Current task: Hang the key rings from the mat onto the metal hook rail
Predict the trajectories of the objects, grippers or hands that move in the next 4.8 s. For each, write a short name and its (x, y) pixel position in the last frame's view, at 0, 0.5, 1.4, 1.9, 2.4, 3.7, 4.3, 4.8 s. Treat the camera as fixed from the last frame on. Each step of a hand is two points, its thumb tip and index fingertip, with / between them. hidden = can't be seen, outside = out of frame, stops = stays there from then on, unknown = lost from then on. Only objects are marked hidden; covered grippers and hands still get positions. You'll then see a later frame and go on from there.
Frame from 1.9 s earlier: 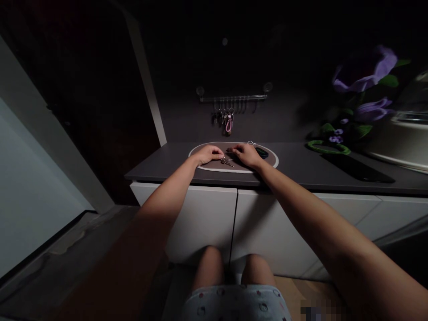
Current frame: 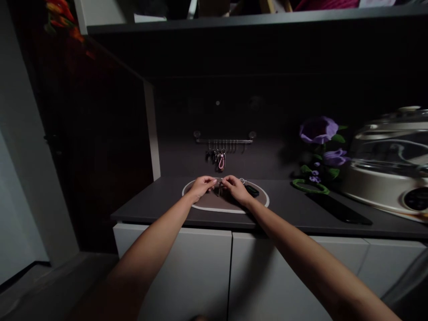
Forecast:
small silver key ring with keys: (220, 187) (228, 166) (227, 155) stops
red and black keychain with metal rings: (249, 189) (249, 189) (249, 189) (249, 189) (249, 189) (240, 190) (235, 189) (233, 190)
left hand: (218, 181)/(217, 182) (214, 182)/(215, 185) (215, 183)/(215, 186) (214, 183)/(215, 186) (214, 183)/(214, 186) (217, 181)/(218, 180) (226, 184)/(225, 182) (223, 185)/(223, 185)
right hand: (221, 180)/(223, 182) (230, 158)/(231, 161) (229, 146)/(227, 149) (227, 148)/(226, 151) (227, 155)/(227, 154) (237, 171)/(235, 170) (237, 175)/(235, 176) (238, 175)/(235, 176)

